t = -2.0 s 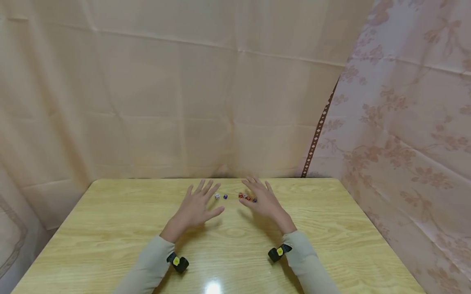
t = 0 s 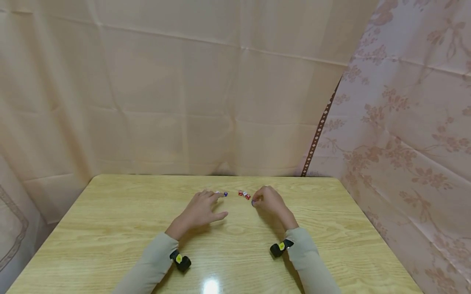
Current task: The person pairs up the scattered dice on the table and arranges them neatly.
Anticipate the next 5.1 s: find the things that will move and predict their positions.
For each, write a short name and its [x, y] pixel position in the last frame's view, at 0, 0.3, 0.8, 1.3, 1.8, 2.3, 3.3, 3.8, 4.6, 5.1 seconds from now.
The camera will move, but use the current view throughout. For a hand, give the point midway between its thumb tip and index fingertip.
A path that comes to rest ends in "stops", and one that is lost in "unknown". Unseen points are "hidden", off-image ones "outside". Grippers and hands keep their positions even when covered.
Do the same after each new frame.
blue die: [254, 203] [250, 205] [243, 208] [236, 211] [229, 214] [226, 215] stops
left hand: [227, 204] [226, 206] [225, 210] [223, 211] [222, 213] stops
right hand: [253, 203] [250, 206] [243, 209] [236, 211] [229, 213] [226, 215] [224, 215] [226, 216] [225, 213] [227, 206]

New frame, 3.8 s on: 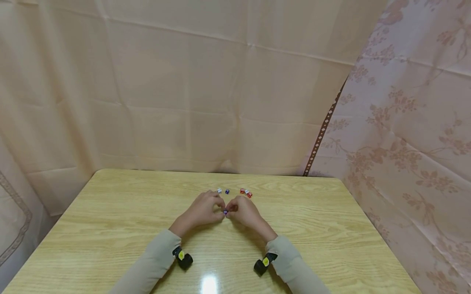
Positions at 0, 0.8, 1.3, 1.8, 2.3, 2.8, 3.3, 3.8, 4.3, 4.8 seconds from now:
blue die: [227, 191] [227, 191] [227, 191] [227, 191] [227, 191] [227, 191] [228, 192] [230, 194] [232, 197] [234, 201]
right hand: [227, 213] [226, 210] [229, 203] [231, 192] [228, 190] [228, 191] [228, 192] [230, 194] [233, 196] [234, 202]

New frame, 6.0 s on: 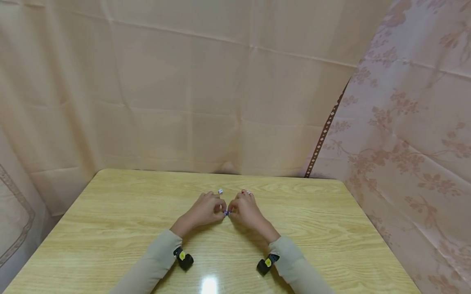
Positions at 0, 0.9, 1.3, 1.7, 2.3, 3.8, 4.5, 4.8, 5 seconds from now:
left hand: [225, 214] [226, 214] [225, 214] [225, 214] [224, 203] [221, 192] stops

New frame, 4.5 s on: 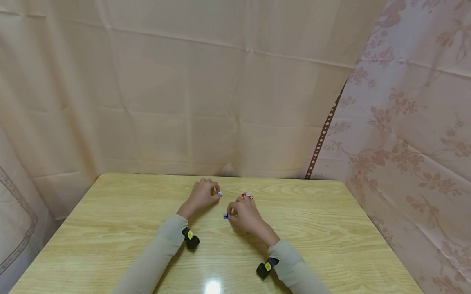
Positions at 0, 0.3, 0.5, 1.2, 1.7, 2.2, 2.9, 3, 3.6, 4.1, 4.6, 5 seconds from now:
white die: [220, 194] [219, 193] [218, 193] [211, 193] [207, 193] stops
left hand: [221, 195] [219, 195] [218, 195] [211, 194] [207, 194] stops
right hand: [229, 216] [229, 217] [229, 217] [229, 217] [229, 217] [229, 217] [234, 206] [236, 203] [248, 193] stops

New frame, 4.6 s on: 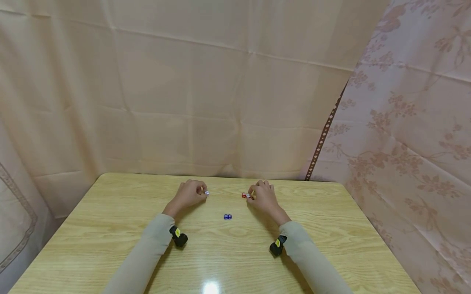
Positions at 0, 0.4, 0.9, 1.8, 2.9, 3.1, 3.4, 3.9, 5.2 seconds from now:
white die: [249, 196] [248, 195] [248, 197] [236, 203] [220, 201] [219, 200] [217, 199] [214, 196] [210, 193]
right hand: [249, 197] [248, 197] [248, 198] [237, 205] [222, 201] [220, 200] [218, 198] [215, 196] [211, 195]

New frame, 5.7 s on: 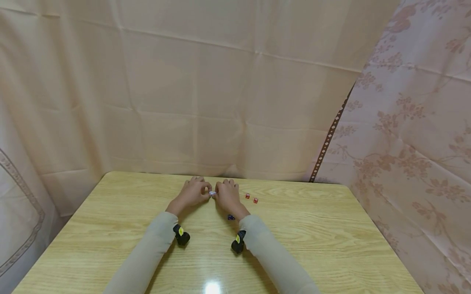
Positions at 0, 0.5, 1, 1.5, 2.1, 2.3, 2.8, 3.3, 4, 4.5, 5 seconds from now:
red die: [256, 200] [256, 200] [256, 200] hidden hidden hidden [255, 200] [255, 202] [255, 208] stops
right hand: [215, 195] [215, 195] [219, 192] [237, 189] [252, 197] [254, 199] [257, 201] [257, 203] [257, 210] stops

